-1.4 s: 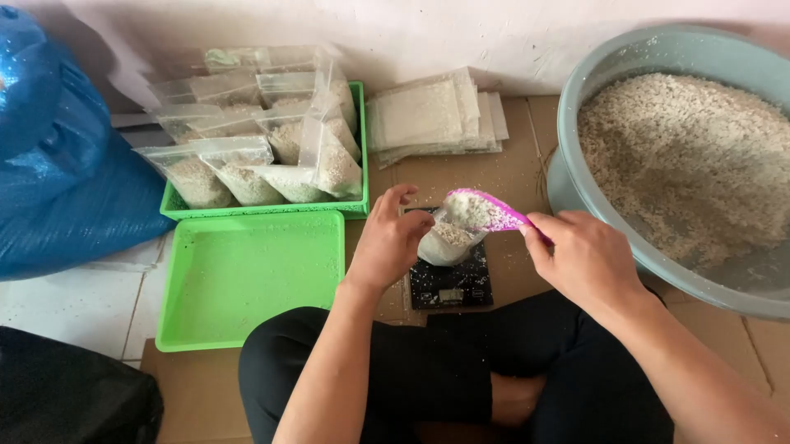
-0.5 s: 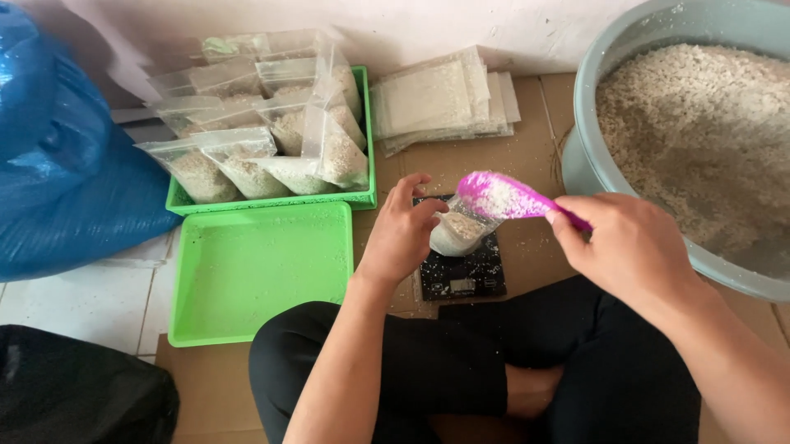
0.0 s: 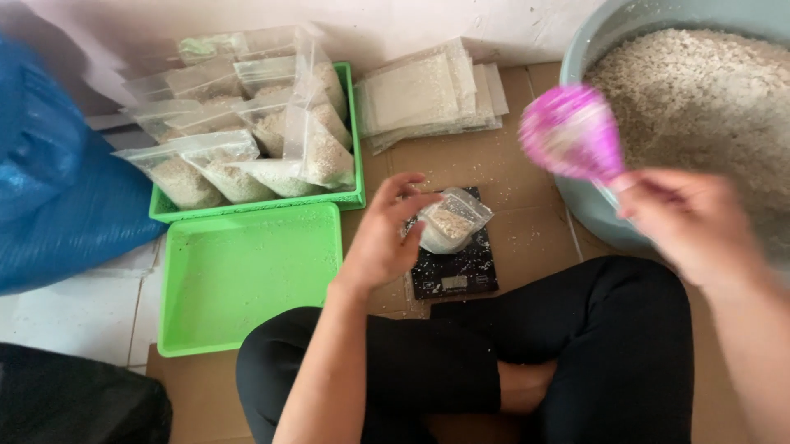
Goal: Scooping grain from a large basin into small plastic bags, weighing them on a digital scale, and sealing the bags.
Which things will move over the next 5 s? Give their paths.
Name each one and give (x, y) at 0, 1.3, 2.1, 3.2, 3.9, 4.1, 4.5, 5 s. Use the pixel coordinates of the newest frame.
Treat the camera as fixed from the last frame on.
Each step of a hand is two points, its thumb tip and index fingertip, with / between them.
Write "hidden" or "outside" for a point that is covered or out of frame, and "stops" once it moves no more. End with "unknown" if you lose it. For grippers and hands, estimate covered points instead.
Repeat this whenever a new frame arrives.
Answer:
pink plastic scoop: (580, 143) (621, 177) (687, 139) (487, 200) (531, 182) (534, 179) (654, 116) (736, 129)
left hand: (421, 224)/(441, 197) (300, 177)/(299, 183) (400, 201)/(388, 185) (426, 210)/(410, 199) (429, 207)/(411, 197) (425, 204)/(412, 194) (374, 175)/(373, 175) (352, 173)/(350, 179)
right hand: (619, 187)/(615, 180) (650, 181)/(639, 189) (742, 162)/(733, 164) (528, 216)/(530, 203) (569, 208)/(572, 196) (567, 211)/(571, 200) (673, 168)/(667, 170) (777, 159)/outside

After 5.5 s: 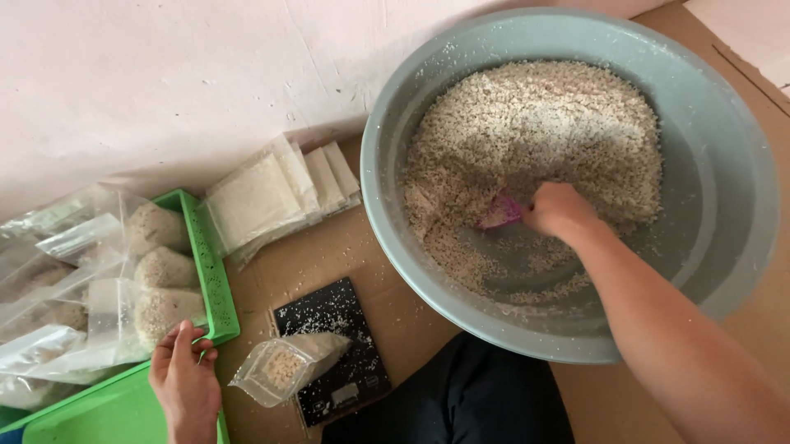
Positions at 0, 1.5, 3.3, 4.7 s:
pink plastic scoop: (504, 212) (284, 361) (599, 155) (475, 230)
small clear bag of grain: (289, 365) (293, 362) (304, 346) (304, 346)
left hand: (186, 324)/(185, 331) (238, 370)/(225, 351) (250, 392)/(243, 345) (258, 394)/(241, 353)
right hand: (521, 212)/(540, 231) (324, 384)/(323, 359) (641, 183)/(645, 179) (527, 270)/(527, 251)

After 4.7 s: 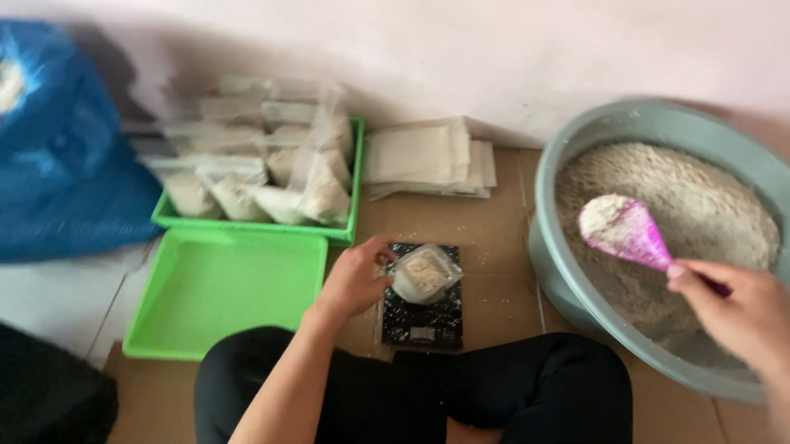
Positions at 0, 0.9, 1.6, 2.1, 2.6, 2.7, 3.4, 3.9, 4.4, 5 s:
pink plastic scoop: (632, 237) (457, 251) (664, 239) (701, 256) (496, 253) (480, 254) (494, 252) (671, 278) (659, 255) (611, 251)
left hand: (390, 282)/(394, 246) (390, 267)/(399, 247) (401, 276)/(400, 255) (394, 276)/(398, 249) (392, 273)/(398, 250) (393, 273)/(399, 250) (390, 270)/(400, 256) (368, 280)/(384, 264) (377, 306)/(359, 294) (355, 304)/(338, 287)
right hand: (671, 277)/(667, 268) (494, 280)/(494, 266) (681, 285)/(671, 275) (707, 327)/(695, 327) (529, 296)/(532, 279) (518, 290)/(519, 274) (524, 296)/(533, 282) (689, 338)/(684, 337) (684, 276)/(689, 293) (637, 263)/(627, 269)

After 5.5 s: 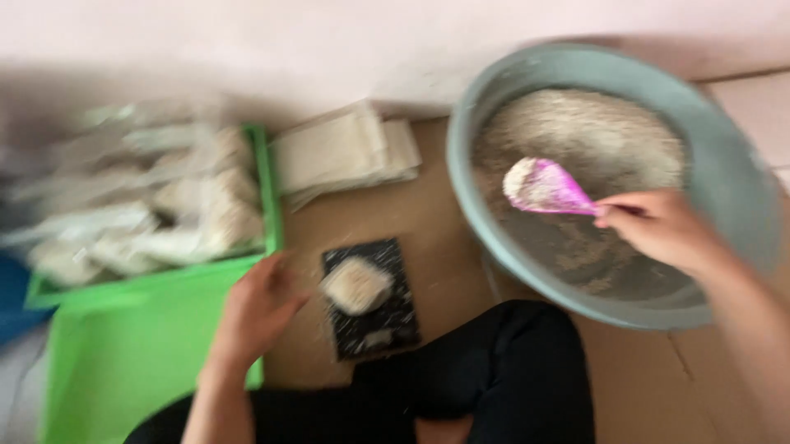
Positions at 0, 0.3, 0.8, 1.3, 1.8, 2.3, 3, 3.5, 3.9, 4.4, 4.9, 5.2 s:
pink plastic scoop: (553, 192) (470, 230) (388, 262) (429, 234) (461, 227) (378, 277) (576, 187) (559, 219) (526, 197) (541, 192) (450, 239) (389, 274)
left hand: (306, 298)/(287, 254) (311, 300)/(307, 258) (316, 290)/(310, 249) (316, 293)/(311, 253) (317, 296)/(316, 259) (317, 296)/(317, 262) (319, 295)/(322, 262) (321, 299)/(318, 270) (317, 309)/(318, 275) (315, 305)/(311, 267) (320, 296)/(312, 257) (319, 291)/(309, 254)
right hand: (602, 215)/(594, 214) (526, 256)/(519, 251) (437, 278)/(430, 262) (478, 266)/(470, 256) (508, 263)/(499, 249) (423, 293)/(414, 279) (609, 232)/(613, 214) (590, 237)/(603, 255) (551, 208)/(566, 224) (579, 215)/(572, 210) (504, 270)/(498, 254) (440, 294)/(428, 270)

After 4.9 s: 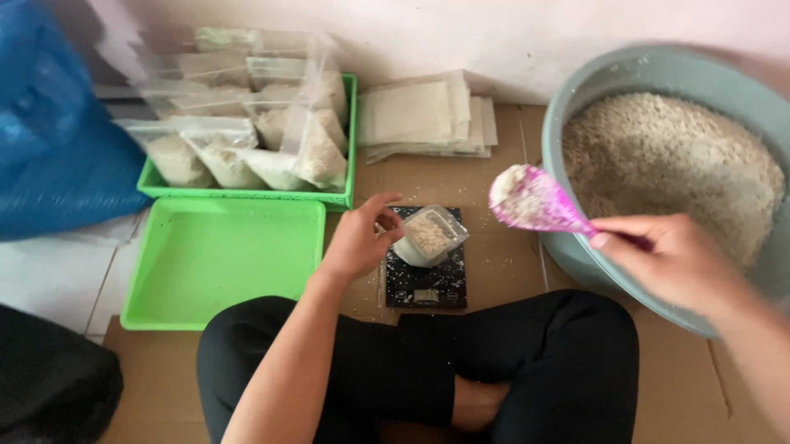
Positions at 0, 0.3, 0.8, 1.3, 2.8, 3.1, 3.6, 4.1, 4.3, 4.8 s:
pink plastic scoop: (543, 205) (483, 222) (507, 200) (678, 167) (638, 172) (652, 183) (649, 195) (653, 201) (656, 200) (594, 180)
small clear bag of grain: (427, 237) (423, 236) (427, 237) (427, 236) (436, 235) (433, 224) stops
left hand: (401, 234)/(403, 197) (402, 230)/(400, 194) (400, 229)/(401, 198) (400, 240)/(403, 203) (403, 243)/(408, 213) (409, 218)/(417, 196) (400, 216)/(401, 180) (403, 231)/(404, 191) stops
right hand: (596, 242)/(587, 229) (530, 248)/(521, 225) (550, 239)/(549, 225) (715, 219)/(706, 211) (676, 208)/(666, 208) (692, 219)/(688, 215) (682, 230)/(683, 222) (686, 237)/(683, 230) (690, 241)/(687, 231) (637, 223)/(630, 210)

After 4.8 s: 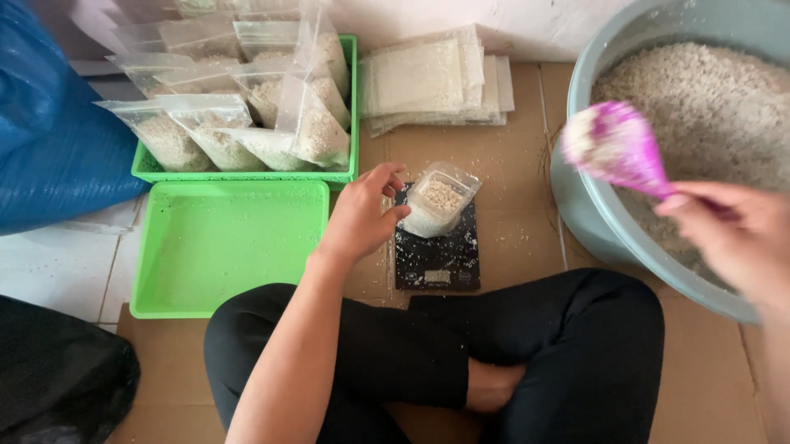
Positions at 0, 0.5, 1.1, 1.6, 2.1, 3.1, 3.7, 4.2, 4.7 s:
pink plastic scoop: (622, 153) (500, 161) (501, 161) (500, 162) (497, 165) (503, 160) (493, 167) (509, 157) (700, 196)
right hand: (671, 203)/(663, 186) (552, 194)/(547, 180) (551, 196)/(547, 179) (551, 195)/(547, 179) (548, 195)/(542, 181) (554, 192)/(551, 178) (548, 191)/(541, 180) (554, 197)/(555, 179) (741, 217)/(734, 217)

